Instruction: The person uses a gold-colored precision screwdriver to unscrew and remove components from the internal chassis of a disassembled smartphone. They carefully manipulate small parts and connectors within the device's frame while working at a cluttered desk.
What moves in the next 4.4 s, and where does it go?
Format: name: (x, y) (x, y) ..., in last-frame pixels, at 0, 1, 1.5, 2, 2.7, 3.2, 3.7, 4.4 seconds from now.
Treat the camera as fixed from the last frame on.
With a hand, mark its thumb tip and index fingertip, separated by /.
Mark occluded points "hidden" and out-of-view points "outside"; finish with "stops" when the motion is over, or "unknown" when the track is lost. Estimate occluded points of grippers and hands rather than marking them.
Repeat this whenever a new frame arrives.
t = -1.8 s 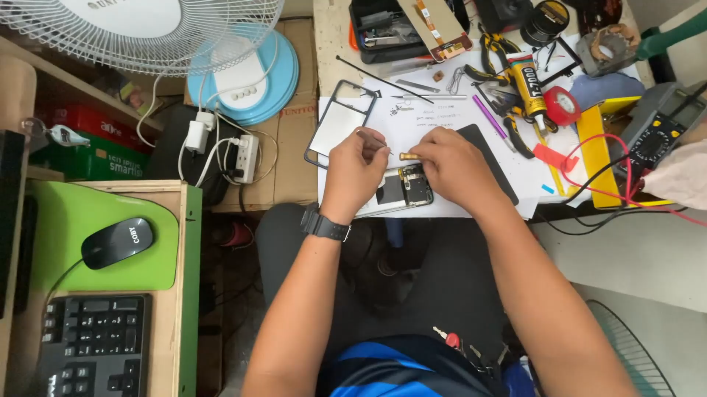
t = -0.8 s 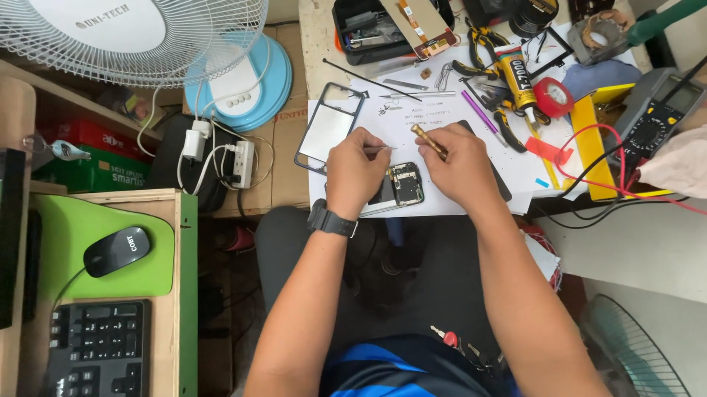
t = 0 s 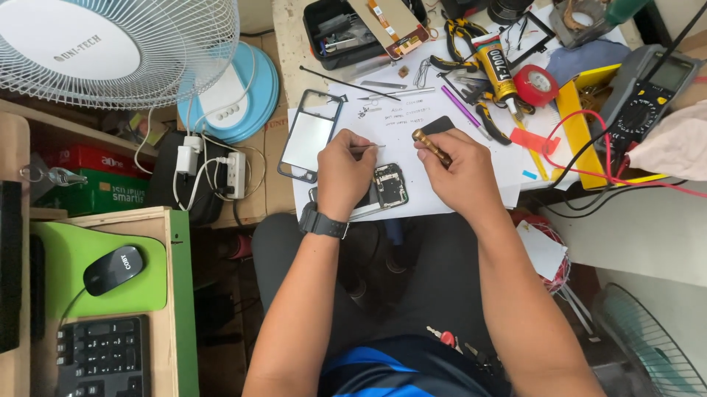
gold precision screwdriver: (433, 149) (437, 149) (441, 139) (425, 147) (418, 146) (416, 146) (414, 143) (397, 140)
metal tweezers: (363, 147) (365, 146) (351, 165) (349, 177) (350, 178) (350, 177) stops
left hand: (370, 151)/(366, 147) (371, 149)/(368, 146) (363, 166)/(360, 161) (363, 179)/(364, 175) (363, 178)/(363, 173) (362, 178)/(362, 173) stops
right hand: (424, 148)/(418, 146) (429, 149)/(423, 145) (438, 141)/(425, 135) (409, 157)/(417, 141) (402, 158)/(410, 144) (400, 157)/(408, 145) (399, 156)/(405, 144) (392, 154)/(393, 140)

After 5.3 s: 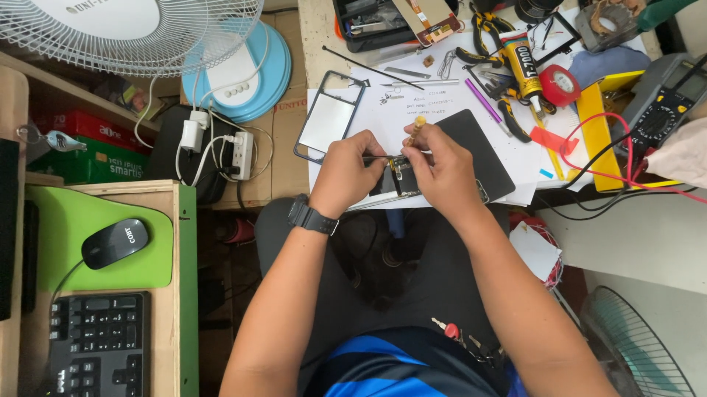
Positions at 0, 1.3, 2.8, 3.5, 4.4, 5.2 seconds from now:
gold precision screwdriver: (413, 135) (409, 147) (427, 136) (435, 134) (454, 122) (459, 129)
metal tweezers: (376, 158) (387, 128) stops
left hand: (380, 161)/(380, 157) (405, 198)/(402, 178) (405, 196)/(403, 179) (405, 196)/(403, 180) (410, 154)/(403, 144) (410, 154)/(404, 151)
right hand: (407, 148)/(407, 132) (407, 155)/(403, 129) (423, 148)/(453, 101) (426, 145)/(460, 100) (439, 128)/(500, 86) (441, 135)/(509, 92)

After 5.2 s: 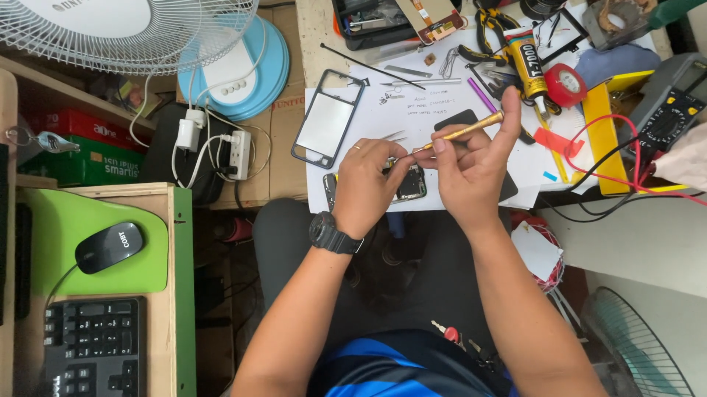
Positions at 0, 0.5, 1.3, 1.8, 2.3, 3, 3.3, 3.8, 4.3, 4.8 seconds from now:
gold precision screwdriver: (460, 132) (463, 135) (465, 131) (460, 132) (458, 134) (457, 129) (456, 119) (471, 111) (477, 106) (483, 107)
left hand: (409, 158)/(403, 154) (412, 161)/(404, 160) (408, 155)/(404, 154) (409, 158)/(404, 155) (410, 159)/(403, 157) (409, 156)/(404, 156) (407, 151)/(399, 150) (423, 145)/(417, 139) (430, 151)/(425, 139) (389, 95)/(422, 126)
right hand: (441, 138)/(512, 95) (447, 141)/(516, 98) (447, 139)/(513, 96) (443, 139)/(509, 95) (442, 141)/(502, 96) (436, 142)/(501, 95) (437, 131)/(495, 82) (445, 123)/(522, 79) (454, 120)/(529, 70) (461, 118)/(531, 72)

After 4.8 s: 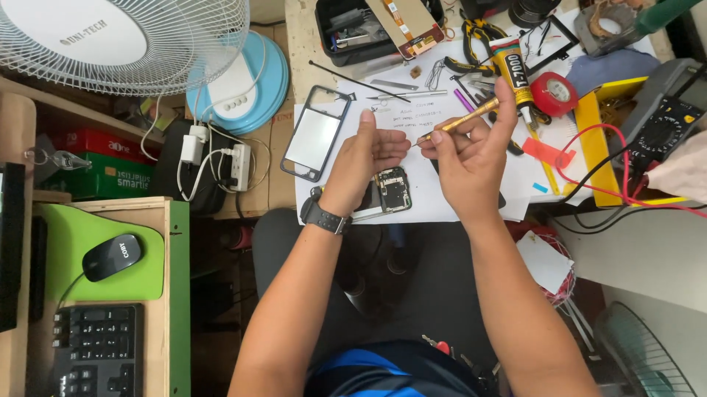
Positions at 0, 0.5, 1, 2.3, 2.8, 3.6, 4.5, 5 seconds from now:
gold precision screwdriver: (461, 120) (455, 123) (431, 129) (409, 135) (426, 117) (428, 122) (434, 126) (438, 126)
left hand: (364, 112)/(404, 139) (359, 106)/(403, 132) (365, 130)/(369, 124) (353, 161)/(356, 154) (360, 141)/(374, 145) (366, 142)/(378, 145) (371, 145)/(381, 148) (372, 143)/(382, 146)
right hand: (440, 132)/(505, 86) (434, 135)/(494, 87) (411, 144)/(466, 93) (393, 148)/(428, 107) (401, 125)/(461, 81) (404, 132)/(463, 87) (409, 133)/(467, 93) (412, 132)/(472, 93)

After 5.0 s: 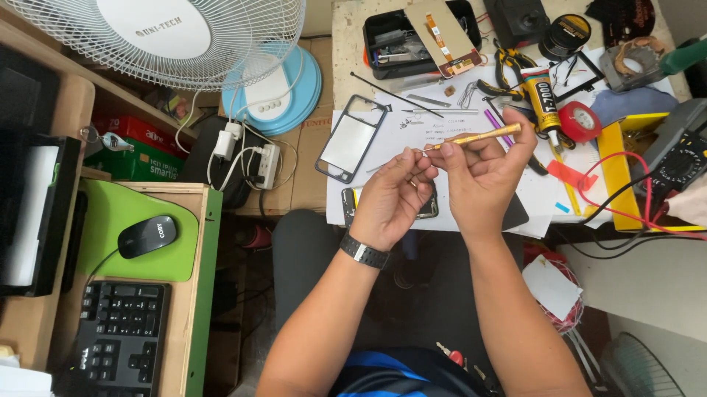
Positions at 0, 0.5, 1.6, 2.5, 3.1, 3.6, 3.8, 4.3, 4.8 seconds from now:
gold precision screwdriver: (477, 138) (478, 138) (466, 162) (459, 160) (457, 161) (456, 160) (456, 160) (449, 161) (445, 163)
left hand: (409, 150)/(419, 154) (400, 149)/(417, 156) (400, 190)/(399, 187) (425, 213)/(419, 190) stops
right hand: (451, 142)/(513, 111) (452, 144)/(513, 113) (446, 170)/(487, 138) (442, 170)/(483, 137) (440, 172)/(483, 137) (441, 172)/(481, 137) (441, 172)/(481, 137) (433, 173)/(468, 136) (432, 174)/(458, 136)

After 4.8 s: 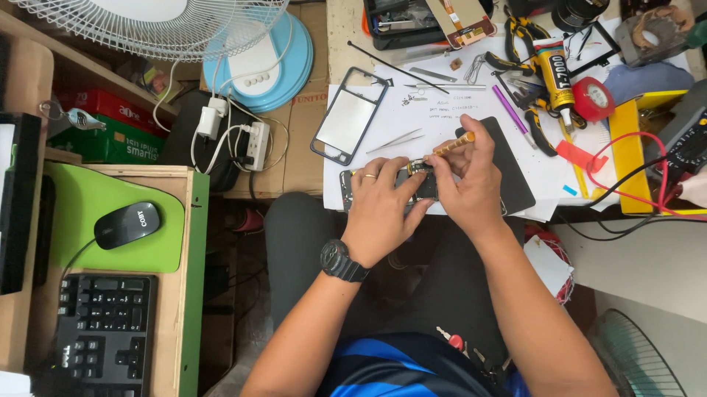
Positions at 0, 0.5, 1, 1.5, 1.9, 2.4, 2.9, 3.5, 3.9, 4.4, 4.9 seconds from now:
gold precision screwdriver: (452, 146) (436, 149) (430, 147) (429, 146) (429, 144) (429, 136) (474, 197) (461, 197) (452, 192) (490, 149) (466, 95)
left hand: (427, 201)/(423, 178) (426, 201)/(422, 178) (427, 201)/(422, 178) (426, 201)/(421, 178) (425, 201)/(421, 177) (427, 203)/(422, 176) (398, 212)/(411, 165) (396, 215)/(401, 160) (393, 216)/(396, 165) (393, 211)/(402, 162) (399, 214)/(404, 164)
right hand: (437, 158)/(468, 117) (425, 159)/(446, 119) (419, 155)/(425, 122) (422, 149)/(418, 124) (426, 143)/(416, 116) (415, 141)/(420, 111) (452, 191)/(450, 181) (431, 192)/(428, 181) (428, 192)/(426, 180) (496, 131)/(475, 124) (444, 102)/(448, 95)

